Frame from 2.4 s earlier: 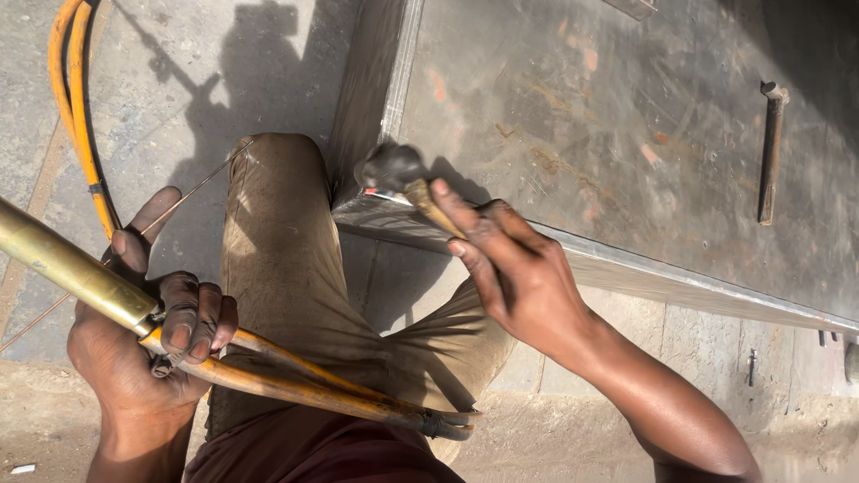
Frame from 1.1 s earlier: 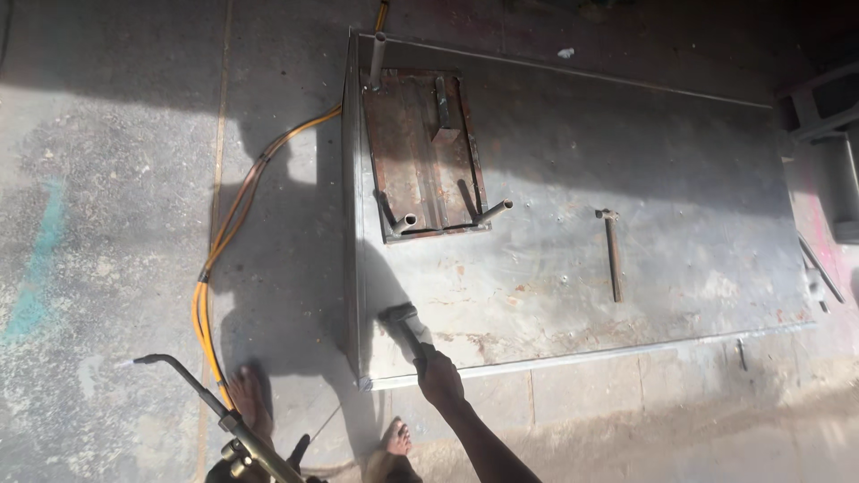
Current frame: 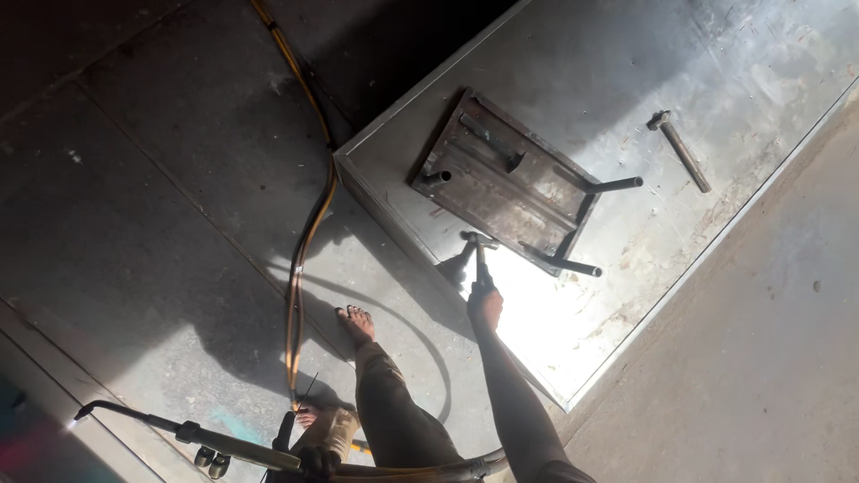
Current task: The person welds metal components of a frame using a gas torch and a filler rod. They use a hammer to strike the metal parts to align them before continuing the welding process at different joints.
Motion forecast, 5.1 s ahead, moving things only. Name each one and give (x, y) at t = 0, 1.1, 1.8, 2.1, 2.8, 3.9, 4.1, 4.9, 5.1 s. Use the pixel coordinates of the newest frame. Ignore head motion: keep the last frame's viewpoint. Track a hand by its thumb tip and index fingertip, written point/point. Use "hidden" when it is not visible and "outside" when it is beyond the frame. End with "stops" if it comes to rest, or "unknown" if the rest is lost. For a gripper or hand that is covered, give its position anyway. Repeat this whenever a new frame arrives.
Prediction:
ball-peen hammer with wooden handle: (482, 268) (415, 281) stops
brass gas welding torch with orange hoses: (201, 436) (308, 200) stops
thin filler rod: (301, 400) (200, 83) (222, 86) stops
left hand: (281, 384)/(293, 381) (247, 96)/(252, 94) (271, 107)/(274, 105) stops
right hand: (475, 281)/(484, 261) (300, 198)/(300, 208) stops

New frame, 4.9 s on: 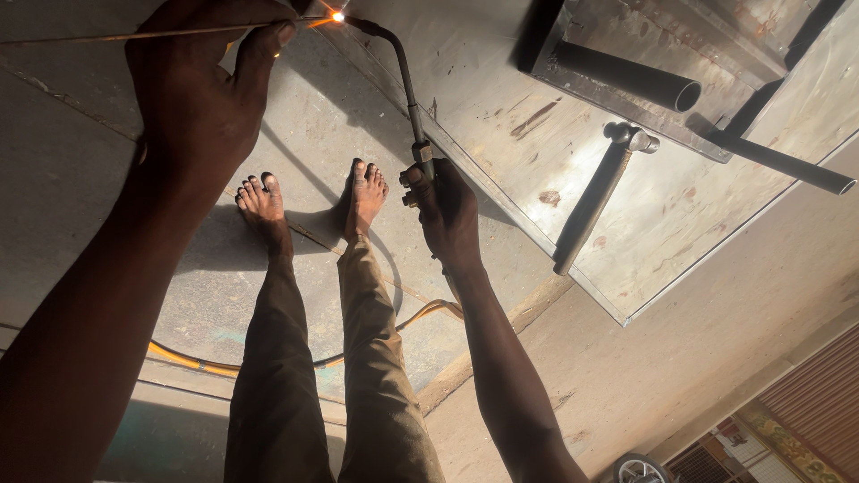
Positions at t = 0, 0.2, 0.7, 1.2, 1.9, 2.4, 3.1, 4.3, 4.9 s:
brass gas welding torch with orange hoses: (423, 156) (421, 155) (418, 159) (484, 235) (443, 162) (424, 156) stops
thin filler rod: (164, 34) (157, 38) (153, 44) (190, 93) (187, 122) (175, 117) (162, 105) (163, 99) (167, 95)
left hand: (280, 27)/(287, 18) (277, 30)/(287, 18) (275, 30)/(278, 16) (273, 56)/(279, 41) (239, 94)/(242, 81) (239, 88)/(241, 76) (231, 78)/(236, 68) (245, 67)/(247, 54) (248, 67)/(247, 53)
right hand: (412, 171)/(412, 180) (410, 172)/(412, 180) (407, 174)/(410, 180) (446, 298)/(472, 228) (427, 184)/(431, 183) (405, 175)/(412, 184) (401, 176)/(409, 184) (410, 171)/(417, 179) (409, 170)/(414, 179)

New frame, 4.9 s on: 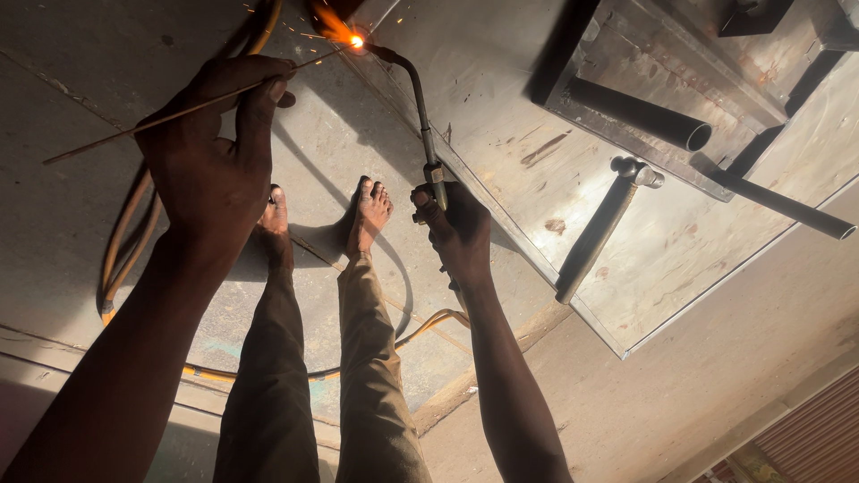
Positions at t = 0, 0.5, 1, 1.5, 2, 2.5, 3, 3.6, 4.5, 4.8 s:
thin filler rod: (195, 107) (182, 105) (177, 108) (176, 111) (172, 108) (172, 109) (167, 109) (157, 111) (164, 108) (167, 108)
left hand: (275, 85)/(275, 72) (258, 79)/(264, 68) (258, 79)/(261, 70) (254, 85)/(258, 72) (252, 78)/(256, 69) (254, 82)/(258, 69) (249, 82)/(252, 70) (241, 84)/(247, 76) (254, 83)/(258, 61) (258, 88)/(261, 66)

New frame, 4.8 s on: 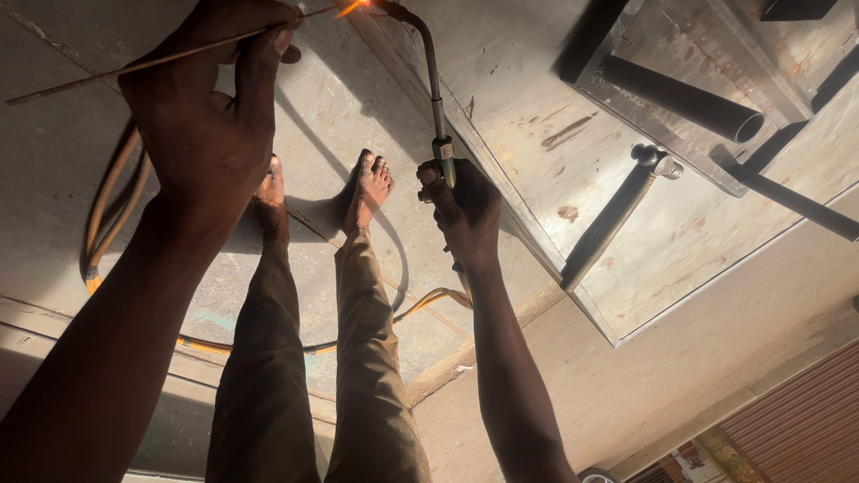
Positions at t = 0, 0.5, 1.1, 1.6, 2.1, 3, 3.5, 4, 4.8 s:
ball-peen hammer with wooden handle: (616, 212) (616, 212) (616, 212) (616, 212) (616, 212) (616, 212) (616, 212) (469, 162) outside
brass gas welding torch with orange hoses: (443, 150) (442, 151) (439, 151) (437, 150) (437, 151) (429, 162) (277, 221) (196, 263) (178, 272)
thin filler rod: (172, 56) (171, 50) (162, 51) (153, 54) (151, 57) (304, 220) (347, 268) (296, 292) (279, 295)
left hand: (277, 40)/(282, 15) (272, 31)/(281, 2) (268, 29)/(277, 0) (264, 30)/(273, 1) (268, 29)/(273, 3) (341, 199)/(345, 176) (349, 290)/(357, 286) (322, 333)/(327, 346) (356, 359)/(370, 370)
right hand: (424, 170)/(427, 176) (424, 168)/(428, 178) (422, 168)/(424, 175) (419, 170)/(422, 173) (418, 170)/(422, 173) (410, 179)/(414, 184) (607, 209)/(658, 213) (445, 212)/(483, 163) outside

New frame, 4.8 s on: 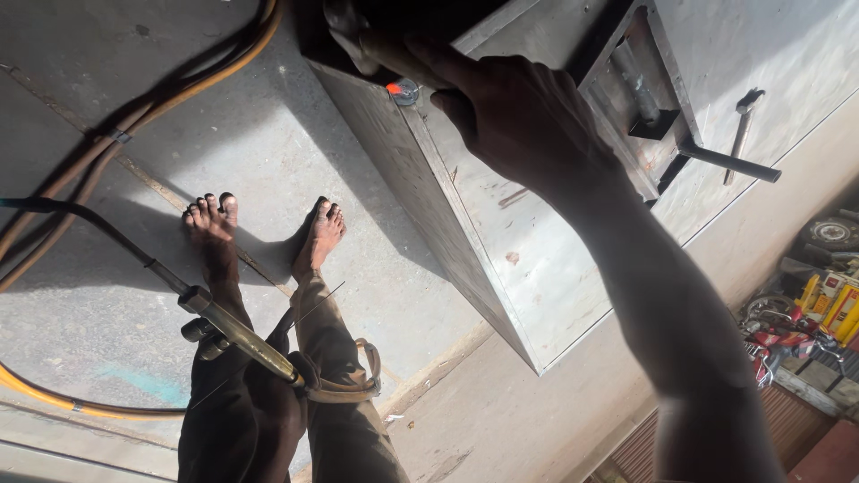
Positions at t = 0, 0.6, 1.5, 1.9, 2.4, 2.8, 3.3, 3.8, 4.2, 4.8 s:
ball-peen hammer with wooden handle: (409, 62) (431, 153) (520, 310) stops
brass gas welding torch with orange hoses: (199, 302) (164, 318) (456, 350) (597, 397) (551, 426) (547, 445) (540, 450) (541, 454) stops
thin filler rod: (293, 323) (235, 367) (440, 395) hidden hidden hidden (553, 212) (603, 212) (596, 236) (561, 226)
rusty metal frame with pipe legs: (620, 114) (620, 114) (620, 114) (620, 114) (581, 155) (572, 204) (568, 206) (598, 236) (596, 241) (574, 237)
left hand: (363, 379)/(377, 387) (331, 372)/(349, 378) (438, 404)/(434, 410) (557, 194)/(542, 187) (528, 192)/(522, 186) (515, 304)/(510, 301) (540, 242)/(553, 213) (580, 236)/(575, 234) (584, 250)/(582, 245) (539, 243)/(538, 237)
right hand: (442, 97)/(430, 29) (433, 178)/(449, 135) (484, 405)/(475, 376) (596, 404)/(574, 391) (548, 431)/(531, 425) (546, 444)/(531, 437) (536, 457)/(522, 450) (538, 460)/(523, 455) stops

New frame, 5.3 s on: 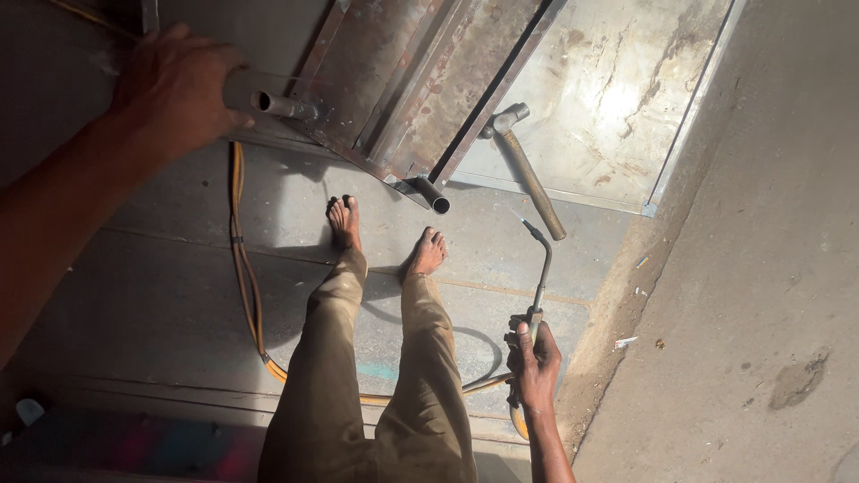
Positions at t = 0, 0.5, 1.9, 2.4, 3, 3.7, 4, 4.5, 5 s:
brass gas welding torch with orange hoses: (534, 319) (415, 298) (505, 306) (509, 262) (499, 241) (495, 248) (491, 247) (456, 241) (460, 239)
thin filler rod: (228, 67) (171, 93) (349, 157) (285, 129) (386, 153) (389, 153) (358, 175) (368, 185) (360, 183)
rusty metal frame with pipe legs: (423, 60) (423, 60) (472, 92) (447, 140) (446, 145) (429, 167) (407, 208) stops
left hand: (249, 134)/(242, 69) (215, 129)/(201, 89) (366, 196)/(374, 149) (315, 151)/(320, 139) (393, 189)/(390, 164) (392, 190)/(382, 168) (386, 198)/(383, 177) (380, 197)/(373, 187) (379, 198)/(369, 185)
right hand: (519, 327)/(512, 323) (404, 304)/(399, 307) (495, 316)/(487, 317) (487, 272)/(493, 264) (481, 254)/(482, 250) (478, 259)/(485, 257) (474, 259)/(483, 255) (443, 255)/(453, 251) (445, 255)/(454, 251)

